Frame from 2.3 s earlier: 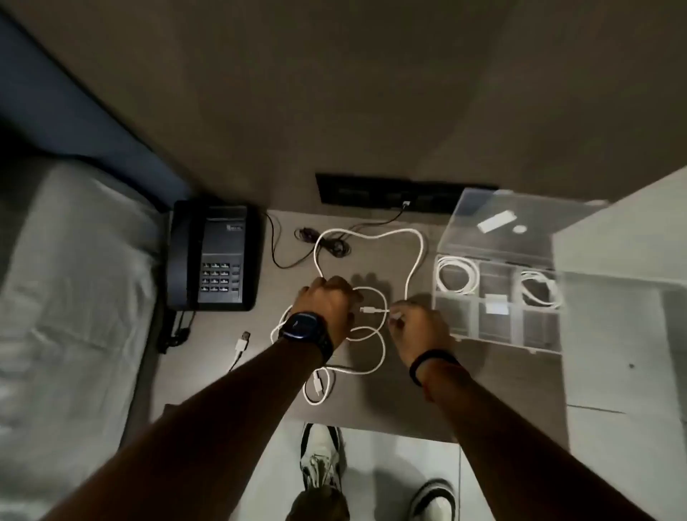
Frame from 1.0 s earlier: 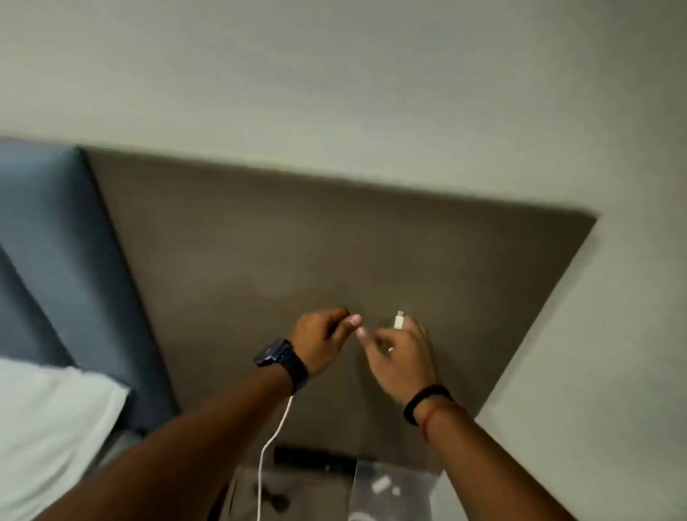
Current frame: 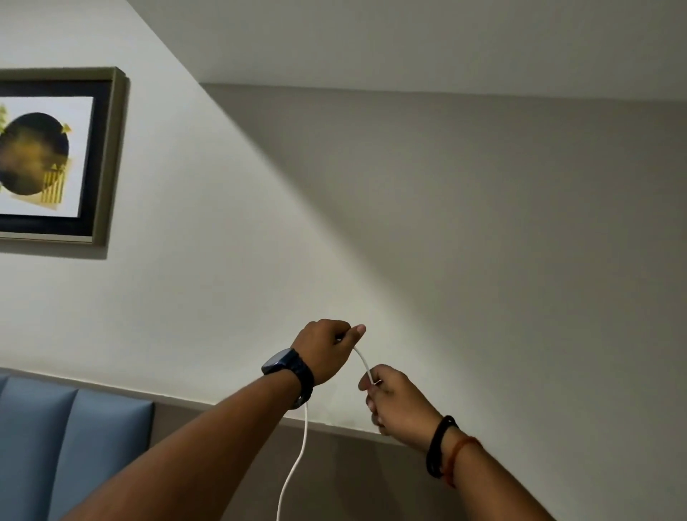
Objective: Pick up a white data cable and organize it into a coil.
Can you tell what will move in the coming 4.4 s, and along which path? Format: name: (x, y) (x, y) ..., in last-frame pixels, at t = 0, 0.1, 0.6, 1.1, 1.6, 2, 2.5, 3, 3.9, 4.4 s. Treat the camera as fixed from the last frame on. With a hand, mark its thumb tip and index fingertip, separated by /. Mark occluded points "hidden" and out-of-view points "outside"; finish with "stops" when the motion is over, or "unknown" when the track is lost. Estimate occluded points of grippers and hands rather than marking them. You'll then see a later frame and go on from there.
white data cable: (305, 430) (299, 432) (366, 341) (380, 366) (383, 373) (307, 442) (411, 354) (377, 368) (375, 402) (496, 304)
left hand: (361, 323)/(332, 347) (365, 326)/(335, 350) (357, 317)/(332, 354) (369, 333)/(326, 354) (352, 333)/(317, 360) (352, 316)/(323, 348) (365, 339)/(323, 369) (339, 313)/(308, 344) (343, 325)/(309, 353) (371, 353)/(335, 390)
right hand: (375, 388)/(360, 393) (371, 400)/(355, 404) (371, 358)/(399, 370) (413, 303)/(437, 302) (441, 321)/(441, 329) (351, 342)/(376, 400) (491, 310)/(494, 283) (358, 318)/(367, 390) (356, 352)/(369, 441) (473, 302)/(471, 281)

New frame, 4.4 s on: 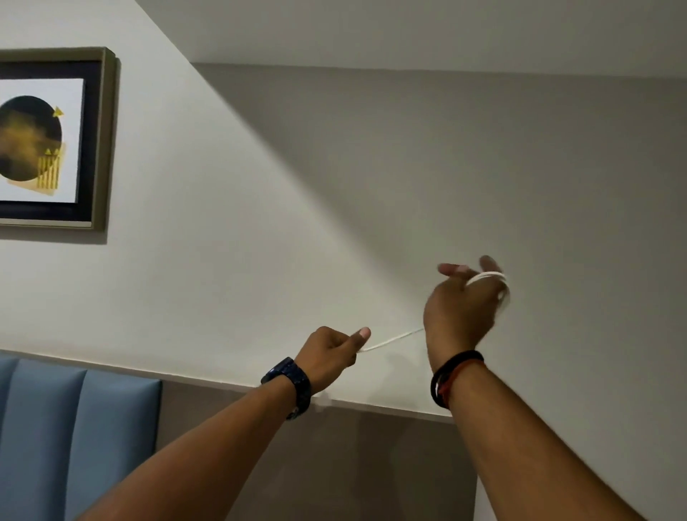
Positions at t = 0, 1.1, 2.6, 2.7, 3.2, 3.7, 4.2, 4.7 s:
white data cable: (485, 278) (408, 317) (396, 364) (397, 365) (390, 354) (391, 362) (394, 367) (382, 373)
left hand: (367, 327)/(334, 362) (392, 348)/(403, 356) (375, 347)/(383, 361) (374, 347)/(382, 361) (373, 340)/(379, 349) (374, 350)/(379, 360) (374, 353)/(379, 360) (363, 355)/(368, 365)
right hand: (464, 277)/(462, 256) (424, 270)/(392, 280) (392, 319)/(385, 361) (393, 319)/(386, 361) (399, 324)/(383, 346) (407, 336)/(403, 335) (421, 341)/(420, 346) (386, 347)/(382, 367)

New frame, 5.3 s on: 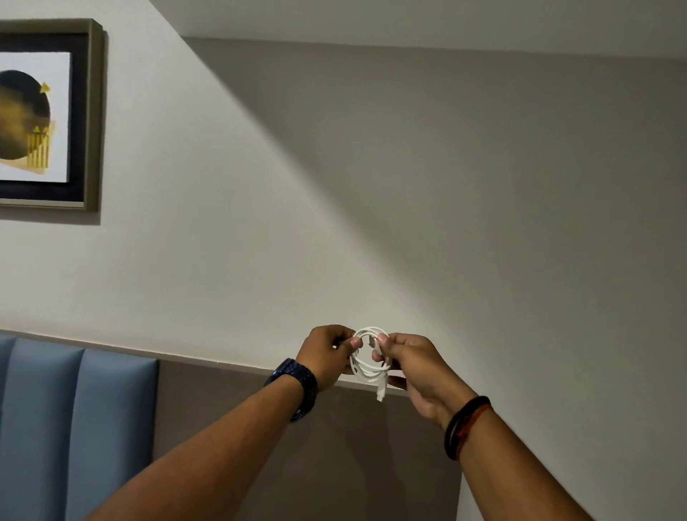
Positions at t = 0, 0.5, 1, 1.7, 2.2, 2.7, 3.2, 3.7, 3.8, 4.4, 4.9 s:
white data cable: (370, 357) (371, 341) (366, 348) (359, 348) (371, 357) (369, 350) (369, 347) (376, 349) (376, 349) (372, 353) (378, 352)
left hand: (356, 337)/(359, 345) (355, 329)/(361, 333) (351, 330)/(356, 336) (345, 330)/(350, 336) (357, 357)/(358, 356) (361, 359)/(361, 359) (361, 366)/(359, 350) (365, 359)/(348, 338) (364, 359)/(353, 343) (363, 361)/(346, 339) (362, 360)/(370, 352)
right hand: (376, 336)/(368, 351) (370, 324)/(373, 313) (370, 336)/(360, 349) (374, 358)/(369, 351) (388, 354)/(384, 343) (386, 344)/(383, 337) (387, 343)/(384, 333) (392, 349)/(390, 339) (393, 347)/(389, 338) (385, 351)/(383, 341) (386, 350)/(387, 341)

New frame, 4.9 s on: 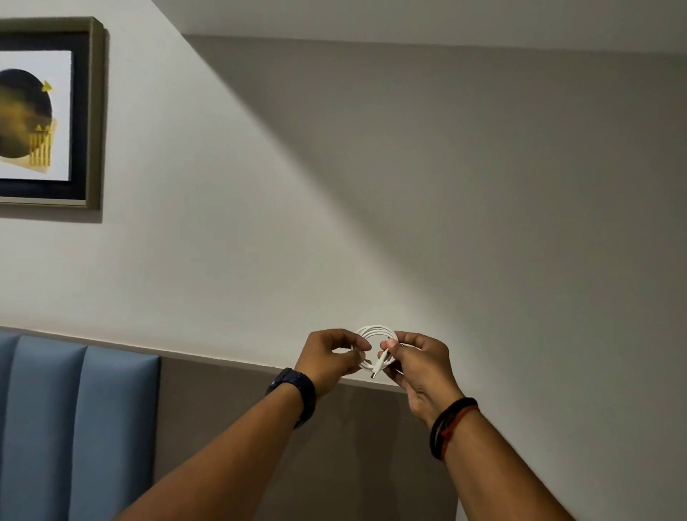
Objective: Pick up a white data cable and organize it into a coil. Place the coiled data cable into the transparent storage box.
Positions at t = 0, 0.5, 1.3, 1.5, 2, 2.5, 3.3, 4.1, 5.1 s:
white data cable: (377, 349) (379, 340) (375, 337) (377, 335) (379, 341) (373, 353) (383, 443) outside outside
left hand: (361, 356)/(369, 348) (375, 354)/(371, 350) (353, 360)/(356, 355) (368, 339)/(366, 353) (369, 342)/(372, 338) (375, 345)/(378, 360) (369, 449)/(374, 444) outside outside
right hand: (385, 347)/(386, 338) (392, 341)/(396, 335) (382, 339)/(388, 334) (382, 337)/(387, 332) (390, 345)/(391, 344) (384, 351)/(383, 352) (397, 444)/(393, 443) outside outside

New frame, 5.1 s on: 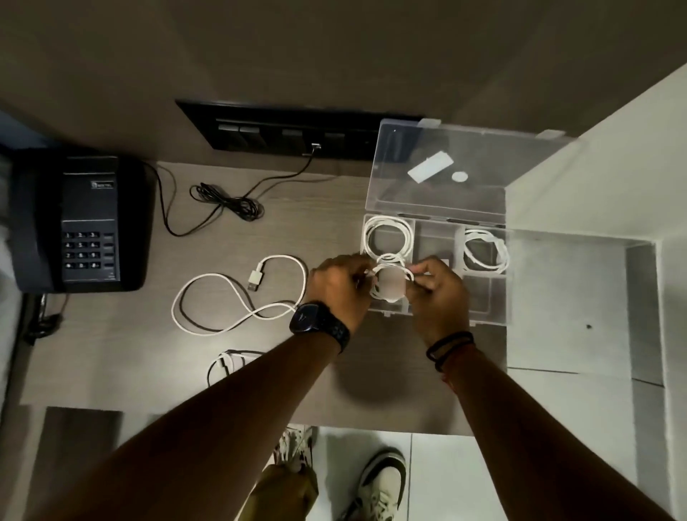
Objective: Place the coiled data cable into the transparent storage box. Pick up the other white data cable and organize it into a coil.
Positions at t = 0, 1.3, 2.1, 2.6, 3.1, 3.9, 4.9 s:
white data cable: (390, 279) (376, 288) (363, 325) hidden hidden hidden hidden
white data cable: (243, 299) (243, 299) (288, 311) hidden hidden hidden hidden
left hand: (371, 277)/(374, 261) (359, 294)/(367, 275) (278, 233)/(262, 228) unknown
right hand: (399, 278)/(404, 276) (393, 278)/(394, 275) (303, 189)/(314, 269) unknown

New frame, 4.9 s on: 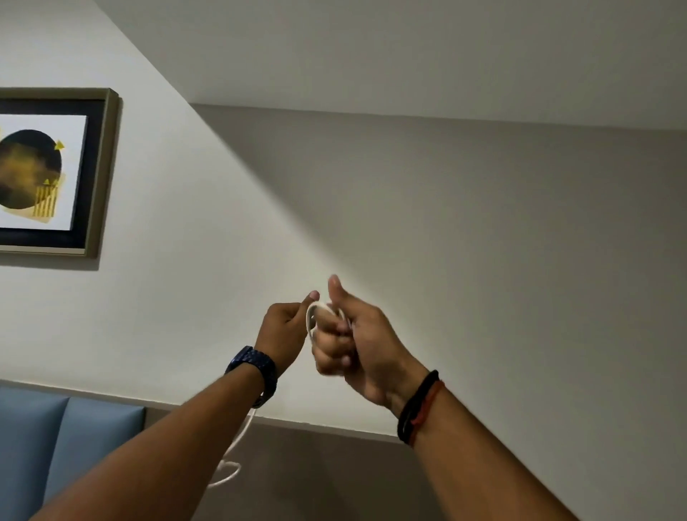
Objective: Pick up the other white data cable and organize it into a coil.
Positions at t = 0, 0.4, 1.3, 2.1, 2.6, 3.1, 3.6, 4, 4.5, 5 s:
white data cable: (322, 317) (450, 276) (458, 282) (330, 349) (388, 345) (387, 330) (364, 349) (371, 362) (372, 363) (367, 369)
left hand: (315, 295)/(307, 334) (339, 318)/(309, 357) (331, 337)/(316, 364) (319, 338)/(319, 351) (376, 359)/(387, 384) (371, 366)/(376, 372) (363, 323)/(369, 316) (370, 346)/(380, 348) (357, 346)/(366, 350) (353, 361)/(358, 353)
right hand: (333, 274)/(344, 331) (424, 267)/(412, 266) (446, 265)/(433, 260) (339, 307)/(369, 346) (420, 284)/(387, 302) (409, 297)/(414, 334) (384, 309)/(405, 347) (388, 319)/(410, 355) (377, 330)/(375, 363) (375, 341)/(361, 353)

